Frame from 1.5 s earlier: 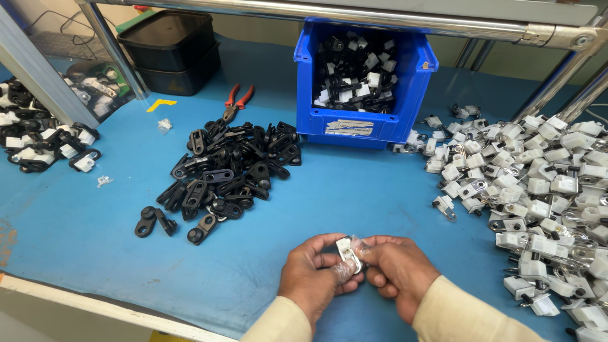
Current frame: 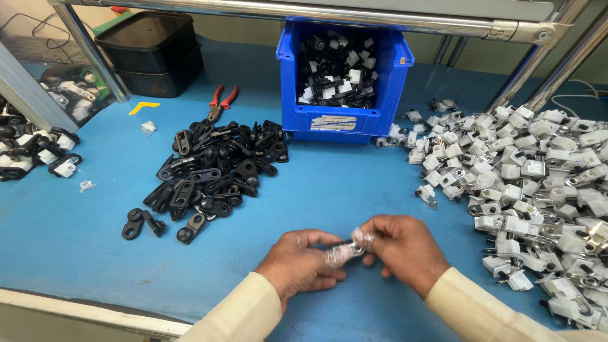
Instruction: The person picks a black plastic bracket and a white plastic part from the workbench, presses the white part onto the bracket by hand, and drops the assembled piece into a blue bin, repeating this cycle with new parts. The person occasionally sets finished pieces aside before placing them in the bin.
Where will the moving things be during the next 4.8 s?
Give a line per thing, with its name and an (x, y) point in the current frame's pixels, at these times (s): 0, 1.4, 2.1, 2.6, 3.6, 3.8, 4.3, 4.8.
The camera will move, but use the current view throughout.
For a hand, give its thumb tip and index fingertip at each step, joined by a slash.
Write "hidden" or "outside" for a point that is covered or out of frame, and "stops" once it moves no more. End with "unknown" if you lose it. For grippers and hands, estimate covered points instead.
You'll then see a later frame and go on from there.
black bracket with white part assembly: (348, 252) (352, 236) (354, 244) (357, 243) (351, 235) (356, 238) (357, 263) hidden
left hand: (344, 253)/(342, 245) (352, 240)/(351, 246) (357, 250)/(355, 252) (359, 248)/(356, 248) (347, 237)/(350, 245) (357, 237)/(358, 248) (338, 276)/(347, 266) (251, 209)/(248, 195)
right hand: (355, 234)/(356, 243) (365, 232)/(359, 243) (362, 234)/(361, 240) (375, 215)/(365, 235) (352, 290)/(344, 265) (390, 262)/(390, 244) (374, 259)/(368, 257) (427, 179)/(435, 162)

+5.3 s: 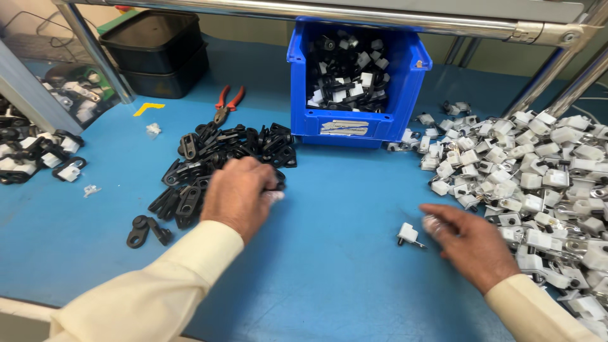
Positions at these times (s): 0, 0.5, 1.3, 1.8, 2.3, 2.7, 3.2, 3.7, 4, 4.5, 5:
white plastic part with metal tab: (409, 235) (398, 235) (403, 251) (398, 235) (377, 242) (369, 243) (367, 244) (369, 235) stops
black plastic bracket: hidden (305, 231) (334, 235) (369, 256) (370, 255) (371, 256) (372, 258) (366, 251) (363, 250) (366, 246) (362, 240)
left hand: (270, 198)/(271, 185) (298, 251)/(295, 206) (337, 220)/(335, 221) (369, 240)/(368, 243) (355, 252)/(344, 252) (352, 243)/(350, 253) (358, 233)/(354, 242) (370, 249)/(351, 257) (343, 240)/(352, 251) (360, 246)/(350, 226) (379, 257)/(363, 222)
right hand: (425, 223)/(423, 211) (394, 240)/(405, 225) (398, 256)/(406, 233) (395, 241)/(399, 228) (373, 248)/(382, 230) (371, 253)/(374, 233) (366, 246)/(368, 229) (369, 233)/(362, 227) (365, 236)/(359, 226) (370, 233)/(364, 212) (370, 233)/(373, 228)

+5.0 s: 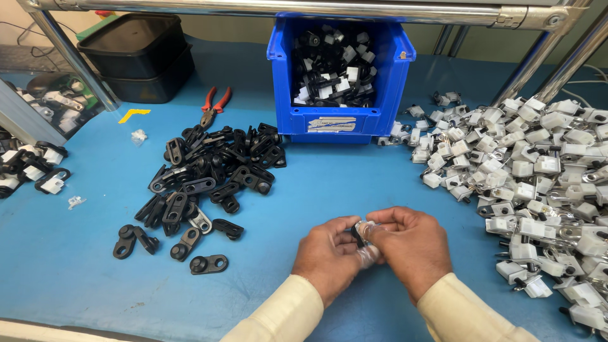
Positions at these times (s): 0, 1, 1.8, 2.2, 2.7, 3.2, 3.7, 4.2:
white plastic part with metal tab: (365, 229) (357, 246) (362, 253) (359, 242) (363, 239) (359, 234) (365, 248) (363, 226)
black plastic bracket: (357, 237) (363, 255) (368, 262) (358, 235) (356, 236) (350, 231) (358, 242) (358, 223)
left hand: (374, 252)/(358, 218) (358, 258)/(357, 234) (361, 267)/(363, 242) (365, 256)/(360, 236) (370, 252)/(362, 234) (366, 242)/(352, 232) (365, 251)/(358, 239) (365, 234)/(361, 237)
right hand: (365, 229)/(368, 224) (366, 243)/(364, 247) (370, 242)/(372, 254) (378, 249)/(371, 257) (380, 249)/(374, 251) (381, 236)/(374, 243) (373, 233)/(373, 237) (378, 232)/(372, 235)

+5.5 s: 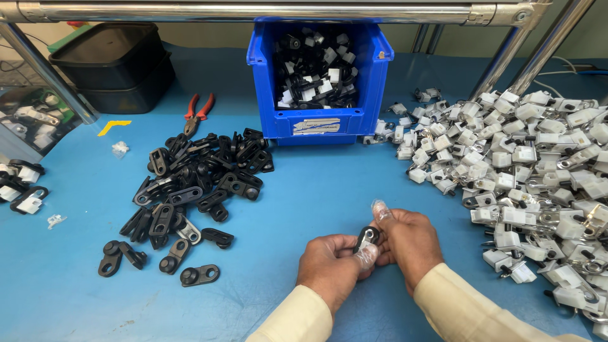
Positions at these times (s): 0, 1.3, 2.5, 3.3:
white plastic part with metal tab: (367, 241) (355, 233) hidden hidden
black plastic bracket: (367, 236) (356, 226) hidden hidden
left hand: (372, 247)/(368, 245) (358, 230)/(357, 241) (240, 244)/(239, 219) (312, 255)/(298, 220)
right hand: (377, 207)/(369, 230) (370, 272)/(362, 236) (395, 156)/(393, 151) (420, 240)/(411, 226)

